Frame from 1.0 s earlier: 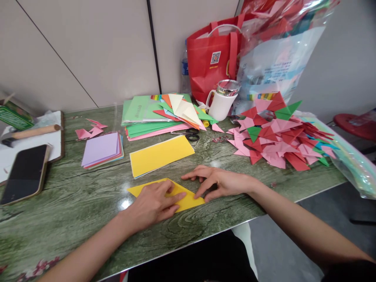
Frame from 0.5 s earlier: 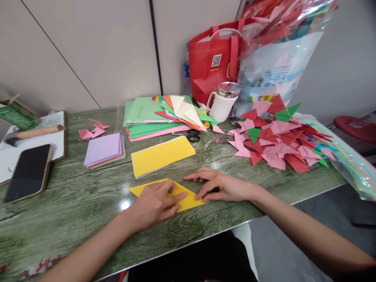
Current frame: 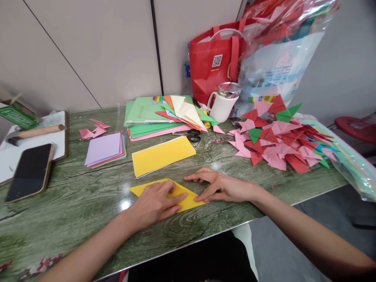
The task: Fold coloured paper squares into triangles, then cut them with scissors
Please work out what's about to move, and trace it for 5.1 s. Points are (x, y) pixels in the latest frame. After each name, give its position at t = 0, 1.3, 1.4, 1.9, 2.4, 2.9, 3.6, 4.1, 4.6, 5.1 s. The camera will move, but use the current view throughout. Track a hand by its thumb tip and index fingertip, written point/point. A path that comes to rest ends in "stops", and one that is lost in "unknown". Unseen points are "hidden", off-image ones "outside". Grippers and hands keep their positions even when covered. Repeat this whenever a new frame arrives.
yellow paper sheet: (172, 194) (172, 193) (173, 194) (171, 195) (167, 195) (166, 195) (166, 195) (169, 197) (168, 196) (179, 125)
left hand: (180, 206)/(186, 197) (181, 206)/(187, 197) (181, 206)/(187, 198) (181, 208)/(185, 202) (179, 207)/(185, 200) (179, 206)/(184, 201) (180, 204)/(185, 201) (176, 203)/(173, 178) (175, 204)/(168, 175) (140, 168)/(136, 158)
right hand: (204, 203)/(194, 203) (203, 204)/(195, 205) (204, 205)/(194, 206) (203, 206)/(194, 207) (204, 209)/(194, 211) (201, 208)/(191, 209) (206, 210)/(195, 208) (217, 219)/(204, 213) (190, 197)/(190, 191) (198, 129)/(198, 129)

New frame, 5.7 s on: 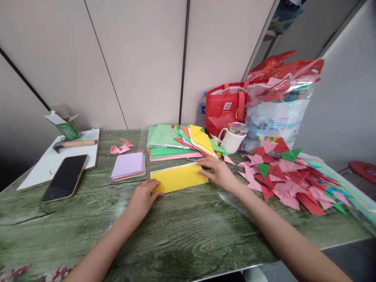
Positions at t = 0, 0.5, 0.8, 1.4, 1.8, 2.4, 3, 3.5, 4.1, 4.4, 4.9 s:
yellow paper sheet: (179, 178) (183, 182) (197, 205) (198, 215) (199, 218) (201, 226) stops
left hand: (160, 189)/(162, 185) (169, 195)/(173, 194) (180, 213)/(182, 217) (174, 234)/(189, 227) (170, 241)/(188, 231) (182, 249)/(191, 232) (181, 259)/(191, 236) (177, 251)/(186, 233) (176, 256)/(184, 236) (176, 257)/(185, 237) (176, 260)/(185, 239)
right hand: (199, 170)/(197, 165) (197, 196)/(192, 189) (190, 235)/(190, 226) (190, 223)/(188, 223) (194, 215)/(185, 210) (196, 220)/(185, 217) stops

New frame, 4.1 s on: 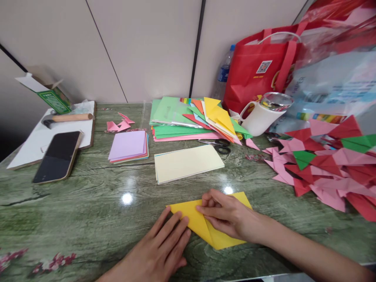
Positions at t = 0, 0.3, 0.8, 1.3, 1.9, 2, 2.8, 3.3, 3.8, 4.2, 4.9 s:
left hand: (183, 254)/(193, 233) (183, 254)/(194, 234) (183, 256)/(194, 235) (184, 259)/(195, 233) (190, 273)/(187, 214) (189, 281)/(184, 215) outside/(203, 239) outside/(209, 243) outside/(208, 244) outside/(205, 245) (210, 241)/(207, 236)
right hand: (209, 216)/(195, 212) (209, 215)/(196, 212) (209, 215)/(197, 213) (209, 215)/(197, 212) (208, 215)/(197, 216) (208, 216)/(198, 216) (197, 233)/(199, 217) (186, 227)/(193, 207) (158, 205)/(173, 191) (204, 176)/(209, 182) (237, 201)/(238, 195)

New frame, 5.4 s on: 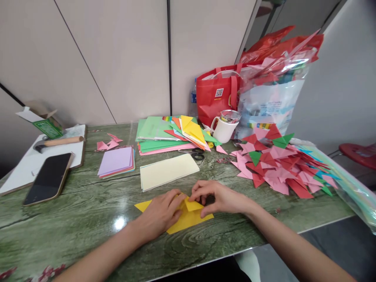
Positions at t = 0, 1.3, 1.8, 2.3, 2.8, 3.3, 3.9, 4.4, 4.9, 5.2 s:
left hand: (177, 208)/(186, 200) (171, 212)/(188, 207) (178, 210)/(188, 208) (184, 213)/(182, 212) (184, 211)/(183, 211) (186, 212)/(184, 210) (184, 212)/(183, 212) stops
right hand: (199, 219)/(190, 205) (199, 213)/(192, 208) (196, 213)/(192, 210) (197, 213)/(193, 212) stops

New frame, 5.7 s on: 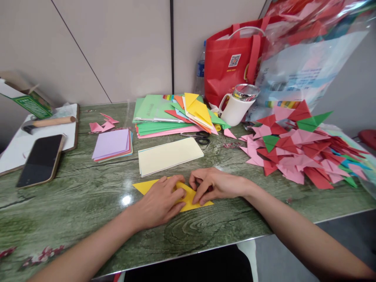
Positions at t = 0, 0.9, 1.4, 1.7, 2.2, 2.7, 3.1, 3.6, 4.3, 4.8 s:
left hand: (183, 202)/(182, 201) (184, 201)/(182, 201) (183, 202)/(182, 201) (184, 201)/(181, 201) (183, 201)/(182, 202) (183, 202)/(184, 201) (184, 202)/(187, 202) (183, 202)/(196, 198) stops
right hand: (198, 207)/(193, 205) (197, 208)/(193, 205) (198, 208)/(192, 204) (198, 208)/(192, 204) (198, 207)/(192, 204) (202, 206)/(198, 204) (204, 205)/(205, 205) (208, 202)/(209, 206) (205, 198)/(205, 202) (206, 203)/(194, 198)

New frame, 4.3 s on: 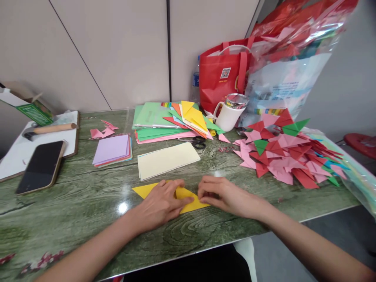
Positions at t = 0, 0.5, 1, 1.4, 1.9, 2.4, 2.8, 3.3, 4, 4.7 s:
yellow paper sheet: (173, 197) (174, 197) (173, 197) (172, 198) (172, 197) (171, 197) (174, 197) (174, 198) (187, 104) (187, 116)
left hand: (181, 204)/(194, 199) (182, 204)/(193, 198) (181, 205)/(191, 199) (182, 205)/(192, 197) (183, 207)/(191, 199) (180, 206)/(189, 197) (179, 203)/(184, 190) (177, 205)/(179, 188) (155, 176)/(151, 165) (152, 177)/(153, 176)
right hand: (202, 199)/(202, 204) (204, 205)/(192, 201) (204, 207)/(187, 197) (202, 206)/(189, 198) (203, 206)/(190, 198) (209, 208)/(197, 204) (223, 222)/(207, 210) (202, 207)/(199, 202) (204, 114)/(203, 115) (180, 172)/(174, 165)

